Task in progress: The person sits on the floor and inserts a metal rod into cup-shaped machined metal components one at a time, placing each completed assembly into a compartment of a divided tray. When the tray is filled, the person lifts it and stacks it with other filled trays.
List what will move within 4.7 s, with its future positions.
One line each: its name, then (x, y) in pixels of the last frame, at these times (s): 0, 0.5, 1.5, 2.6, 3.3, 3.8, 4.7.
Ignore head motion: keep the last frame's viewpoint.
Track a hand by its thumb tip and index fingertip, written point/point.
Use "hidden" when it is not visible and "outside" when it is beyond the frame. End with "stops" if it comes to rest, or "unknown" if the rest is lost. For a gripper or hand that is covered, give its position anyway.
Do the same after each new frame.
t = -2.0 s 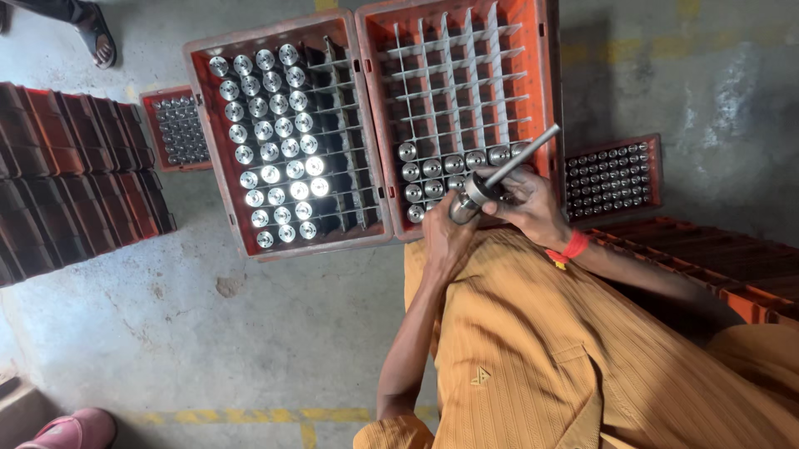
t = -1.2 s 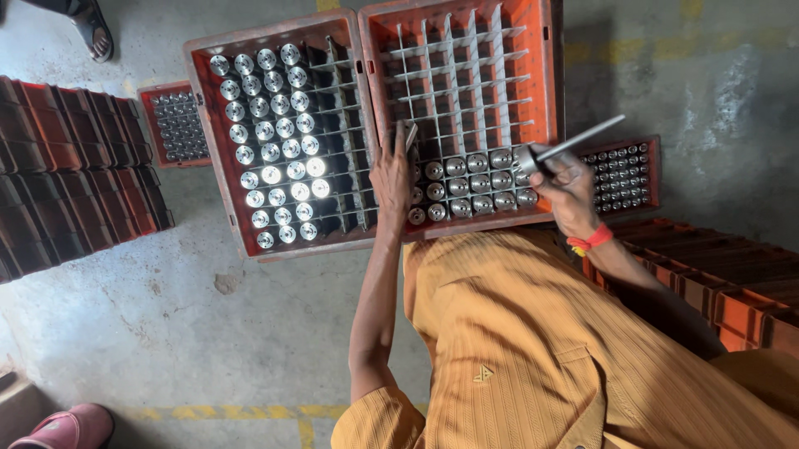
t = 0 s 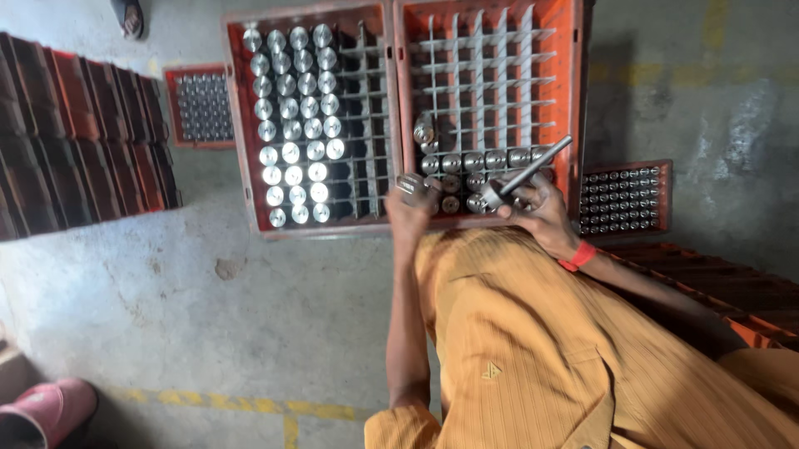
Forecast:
metal rod tool with round collar: (519, 177) (529, 196) (566, 164) (523, 170) (562, 154) (562, 160) (553, 180)
machined steel cylinder: (412, 188) (487, 215) (427, 103) stops
machined steel cylinder: (335, 148) (335, 148) (335, 148) (463, 198) (469, 183) (425, 93) (424, 83)
machined steel cylinder: (332, 127) (332, 127) (332, 127) (332, 127) (332, 127) (332, 127) (325, 144)
left hand: (436, 182)/(426, 186) (506, 227)/(498, 200) (407, 131)/(412, 107) (481, 202)/(469, 188) (490, 197)/(470, 163) (400, 109)/(422, 72) (339, 151)/(315, 139)
right hand: (499, 212)/(504, 179) (505, 231)/(514, 173) (536, 197)/(555, 152) (498, 206)/(513, 156) (533, 189)/(549, 141) (530, 191)/(548, 150) (528, 208)/(541, 168)

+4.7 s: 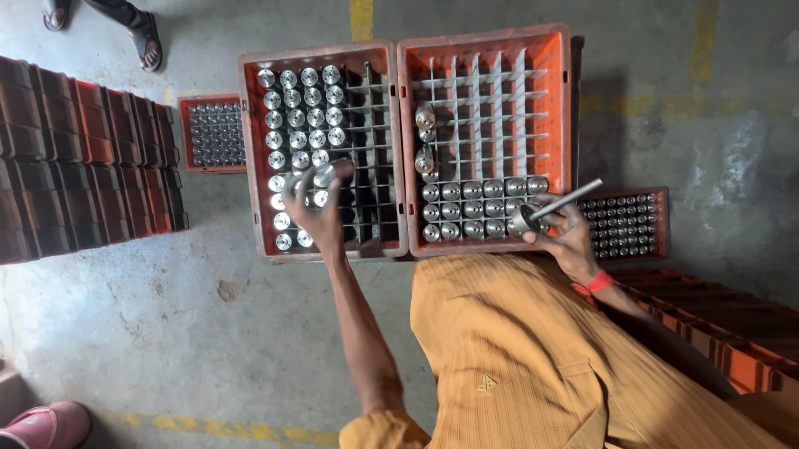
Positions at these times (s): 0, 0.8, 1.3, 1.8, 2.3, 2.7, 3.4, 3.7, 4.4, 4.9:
metal rod tool with round collar: (548, 208) (510, 217) (567, 184) (555, 197) (558, 200) (548, 214) (518, 220) (524, 212) (554, 191) (548, 193)
machined steel cylinder: (331, 173) (478, 237) (450, 198) (418, 90) stops
machined steel cylinder: (336, 136) (336, 136) (336, 136) (336, 136) (336, 134) (327, 162) (481, 240) (481, 237) (415, 75) (421, 60)
left hand: (344, 180)/(321, 169) (498, 246)/(481, 227) (470, 208)/(447, 172) (415, 98)/(427, 72) (350, 133)/(326, 123) (341, 169)/(318, 157) (501, 256)/(488, 233) (499, 257)/(493, 228) (411, 86)/(415, 45) (424, 133)/(419, 104)
right hand: (525, 235)/(537, 197) (493, 250)/(500, 201) (536, 213)/(557, 168) (525, 226)/(545, 183) (533, 227)/(551, 186) (527, 241)/(543, 201) (499, 253)/(499, 210) (507, 246)/(509, 193) (527, 217)/(549, 175) (521, 223)/(538, 182)

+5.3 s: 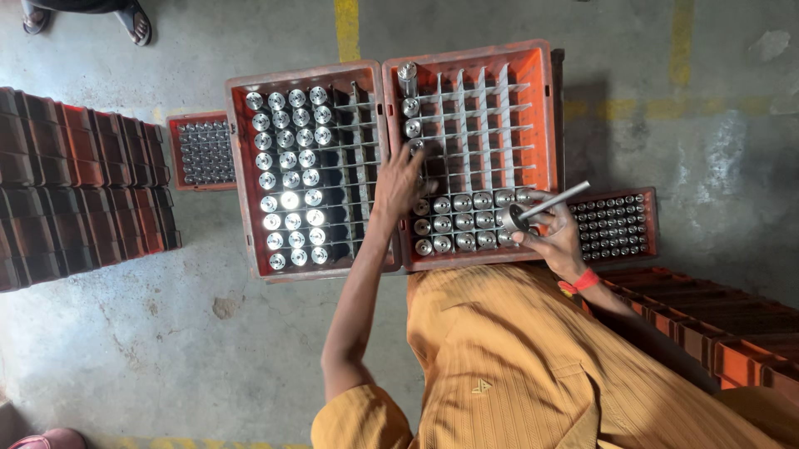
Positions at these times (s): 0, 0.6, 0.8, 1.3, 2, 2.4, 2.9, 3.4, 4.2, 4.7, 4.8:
metal rod tool with round collar: (539, 207) (537, 212) (543, 213) (543, 213) (517, 209) (504, 238) (547, 196) (538, 212) (507, 216) (516, 236) (518, 229)
machined steel cylinder: (323, 135) (323, 135) (323, 135) (323, 135) (433, 217) (471, 255) (436, 189) stops
machined steel cylinder: (313, 197) (313, 197) (313, 197) (313, 197) (313, 197) (313, 197) (313, 197) (313, 197) (422, 230) (481, 257) (481, 253)
left hand: (423, 180)/(418, 149) (403, 83)/(408, 40) (414, 83)/(409, 47) (335, 132)/(311, 120) (453, 217)/(442, 208) (489, 268)/(480, 240) (427, 212)/(425, 178) (337, 210)/(330, 194) (443, 230)/(434, 219) (495, 276)/(488, 256) (498, 270)/(489, 248)
right hand: (515, 237)/(529, 196) (515, 239)/(530, 197) (518, 240)/(535, 199) (521, 239)/(538, 199) (496, 241)/(507, 197) (485, 270)/(483, 226) (518, 222)/(530, 188) (515, 240)/(528, 202) (489, 248)/(498, 205) (501, 270)/(500, 223) (504, 260)/(507, 214)

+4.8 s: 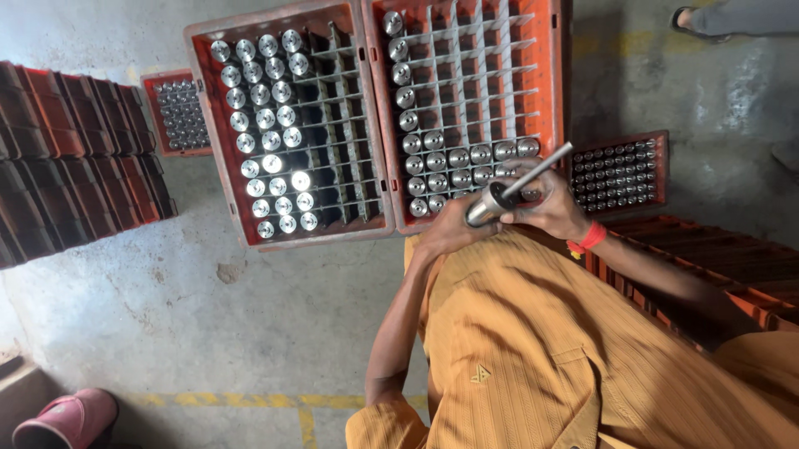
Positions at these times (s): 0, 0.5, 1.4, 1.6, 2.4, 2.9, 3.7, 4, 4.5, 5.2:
metal rod tool with round collar: (519, 185) (555, 156) (524, 176) (503, 169) (549, 158) (564, 154) (534, 172) (531, 180) (513, 190) (576, 154)
machined steel cylinder: (479, 212) (454, 138) stops
machined steel cylinder: (301, 181) (301, 181) (301, 199) (409, 188) (476, 191) (469, 135) (476, 132) stops
machined steel cylinder: (305, 201) (305, 201) (305, 201) (305, 201) (305, 201) (305, 201) (301, 205) (299, 227) (467, 218) (474, 178)
left hand: (498, 229)/(489, 206) (435, 174)/(448, 145) (319, 204)/(302, 189) (429, 188)/(414, 181) (495, 204)/(481, 175) (454, 168)/(460, 151) (318, 199)/(289, 194) (300, 222)/(303, 203) (491, 228)/(473, 212) (490, 193)/(473, 157)
right hand: (504, 219)/(507, 168) (521, 188)/(543, 142) (503, 208)/(514, 163) (484, 205)/(494, 154) (525, 187)/(540, 141) (533, 183)/(554, 141) (512, 203)/(525, 161) (508, 212)/(520, 168) (490, 227)/(500, 170) (541, 180)/(563, 132)

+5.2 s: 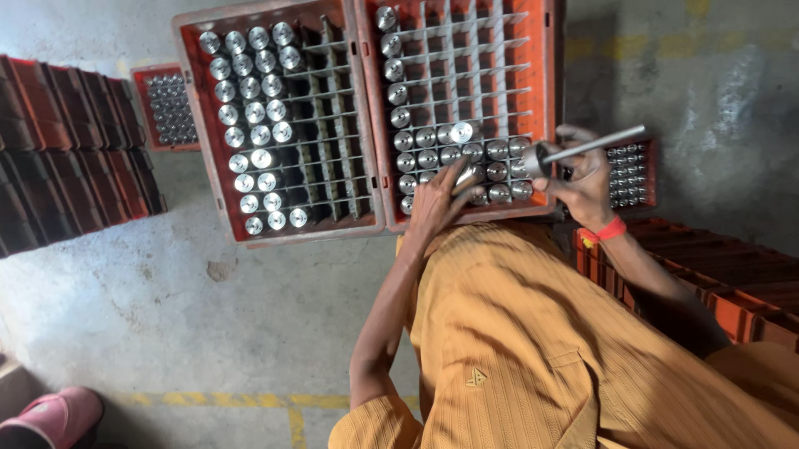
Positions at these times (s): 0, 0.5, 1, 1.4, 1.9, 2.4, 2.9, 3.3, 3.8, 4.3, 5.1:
metal rod tool with round collar: (568, 153) (562, 161) (538, 167) (531, 179) (500, 175) (515, 177) (589, 149) (573, 160) (560, 180) (507, 186) (510, 210)
machined steel cylinder: (466, 176) (494, 126) stops
machined steel cylinder: (298, 217) (298, 217) (298, 217) (275, 252) (453, 203) (465, 208) (518, 124) stops
machined steel cylinder: (282, 131) (282, 131) (282, 131) (282, 131) (282, 131) (282, 131) (282, 131) (282, 131) (271, 145) (454, 216) (472, 228)
left hand: (482, 191)/(465, 155) (459, 161)/(475, 136) (306, 211)/(292, 213) (287, 241)/(267, 235) (459, 208)/(450, 197) (481, 215)/(460, 197) (489, 150)/(518, 121) (325, 166)/(316, 133) (291, 152)/(260, 141) (469, 221)/(458, 209) (489, 243)/(483, 225)
right hand: (533, 179)/(555, 131) (532, 189)/(556, 143) (513, 199)/(528, 150) (507, 210)/(519, 163) (475, 211)/(487, 154) (496, 208)/(506, 158) (552, 171)/(584, 130) (541, 186)/(567, 145) (531, 205)/(553, 163) (485, 224)/(496, 165) (495, 248)/(487, 205)

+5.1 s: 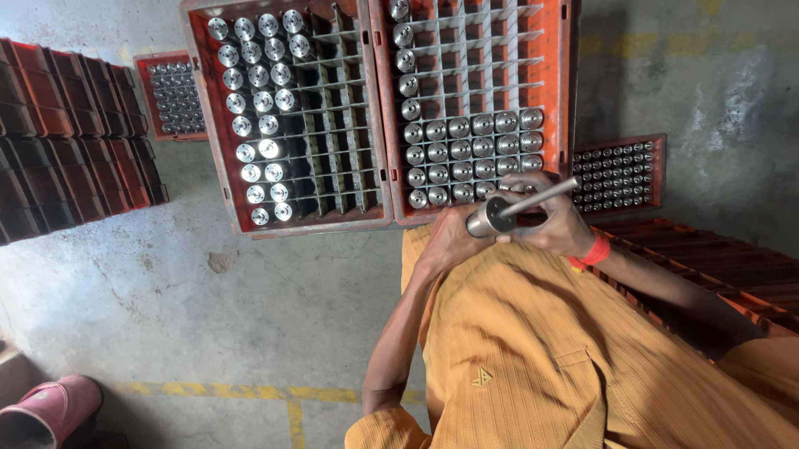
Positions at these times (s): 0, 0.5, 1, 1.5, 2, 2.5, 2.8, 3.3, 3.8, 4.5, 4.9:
metal rod tool with round collar: (519, 206) (601, 141) (583, 163) (568, 223) (527, 198) (595, 210) (620, 222) (622, 204) (617, 199) (556, 190) (601, 210)
machined steel cylinder: (481, 223) (433, 109) stops
machined steel cylinder: (285, 100) (285, 100) (285, 100) (285, 102) (429, 211) (546, 233) (580, 252) (583, 249) (462, 109) stops
left hand: (497, 239)/(491, 221) (428, 125)/(426, 90) (325, 123)/(316, 106) (304, 114)/(275, 100) (448, 209)/(437, 205) (562, 240)/(545, 229) (603, 259)/(585, 243) (602, 264)/(576, 241) (435, 125)/(458, 87) (309, 110)/(275, 96) (307, 67)/(270, 46)
right hand: (503, 244)/(497, 201) (560, 168)/(590, 122) (546, 189)/(573, 146) (538, 248)/(562, 209) (507, 232)/(521, 182) (576, 249)/(579, 189) (612, 269)/(595, 219) (617, 178)/(594, 201) (646, 166)/(623, 172) (563, 154)/(532, 170) (577, 221)/(580, 216)

